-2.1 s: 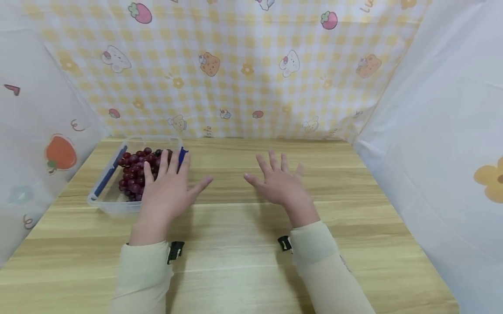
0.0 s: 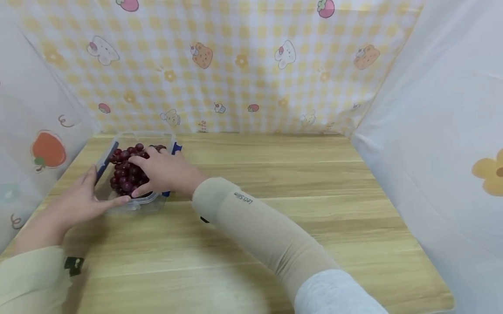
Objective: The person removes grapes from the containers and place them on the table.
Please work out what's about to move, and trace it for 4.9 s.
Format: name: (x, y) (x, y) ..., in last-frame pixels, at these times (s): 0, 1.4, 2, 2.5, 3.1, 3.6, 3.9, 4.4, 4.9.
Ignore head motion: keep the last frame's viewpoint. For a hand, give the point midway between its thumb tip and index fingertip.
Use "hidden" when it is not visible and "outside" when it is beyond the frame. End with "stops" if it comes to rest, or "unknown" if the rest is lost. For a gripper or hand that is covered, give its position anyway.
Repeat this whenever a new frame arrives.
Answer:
dark red grape bunch: hidden hidden hidden hidden (144, 164) (141, 161) (136, 155) (146, 146) (166, 142)
right hand: (122, 177) (126, 179) (124, 177) (125, 174) (122, 165) (121, 159) (125, 151) (138, 138) (158, 130)

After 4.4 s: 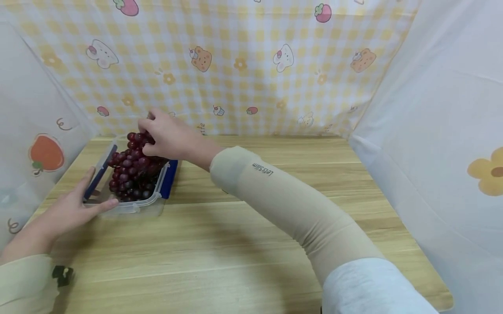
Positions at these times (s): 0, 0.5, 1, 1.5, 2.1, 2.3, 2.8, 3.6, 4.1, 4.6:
dark red grape bunch: (146, 149) (165, 145) (186, 147) (203, 154) (213, 160) (213, 161) (213, 161) (212, 165) (216, 166) (216, 166)
right hand: (138, 141) (158, 133) (180, 138) (197, 148) (207, 155) (208, 156) (209, 157) (204, 155) (204, 151) (198, 150)

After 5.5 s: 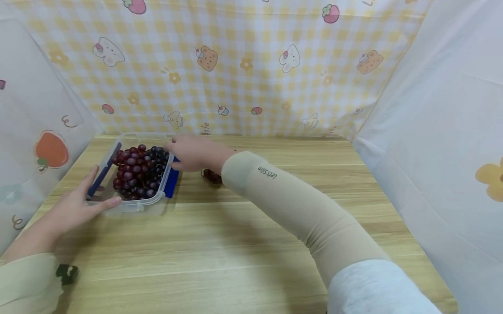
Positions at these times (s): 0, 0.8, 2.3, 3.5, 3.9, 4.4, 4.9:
purplish red grape bunch: (133, 168) (132, 169) (131, 169) (130, 168) (133, 170) (131, 167) (122, 158)
right hand: (162, 158) (127, 170) (129, 180) (126, 177) (135, 177) (128, 166) (121, 162)

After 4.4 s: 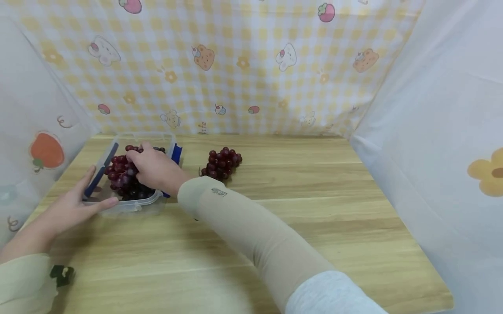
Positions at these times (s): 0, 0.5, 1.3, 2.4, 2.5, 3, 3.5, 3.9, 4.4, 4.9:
purplish red grape bunch: (127, 167) (119, 158) (134, 150) (256, 127) (264, 128) (291, 136) (302, 144) (300, 154) (304, 162) (298, 168)
right hand: (125, 166) (117, 162) (137, 153) (256, 131) (264, 132) (290, 137) (304, 144) (301, 153) (302, 160) (294, 169)

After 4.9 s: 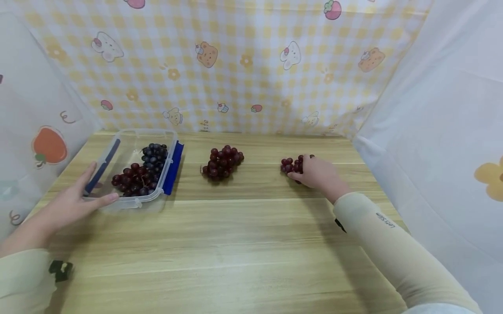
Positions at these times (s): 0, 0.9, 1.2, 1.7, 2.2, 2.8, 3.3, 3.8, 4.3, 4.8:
right hand: (296, 169) (295, 161) (290, 159) (270, 157) (225, 153) (150, 168) (119, 184) unknown

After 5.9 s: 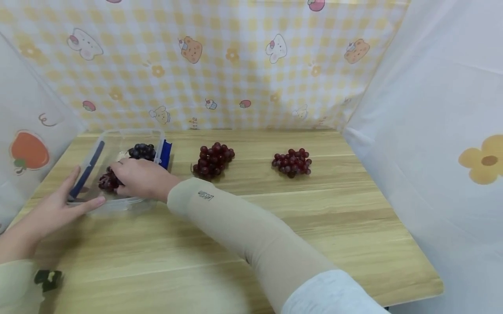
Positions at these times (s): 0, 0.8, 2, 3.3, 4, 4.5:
deep maroon grape bunch: (120, 180) (103, 178) (169, 183) (208, 220) (207, 231) (210, 233)
right hand: (107, 183) (87, 177) (160, 178) (196, 225) (192, 237) (196, 228)

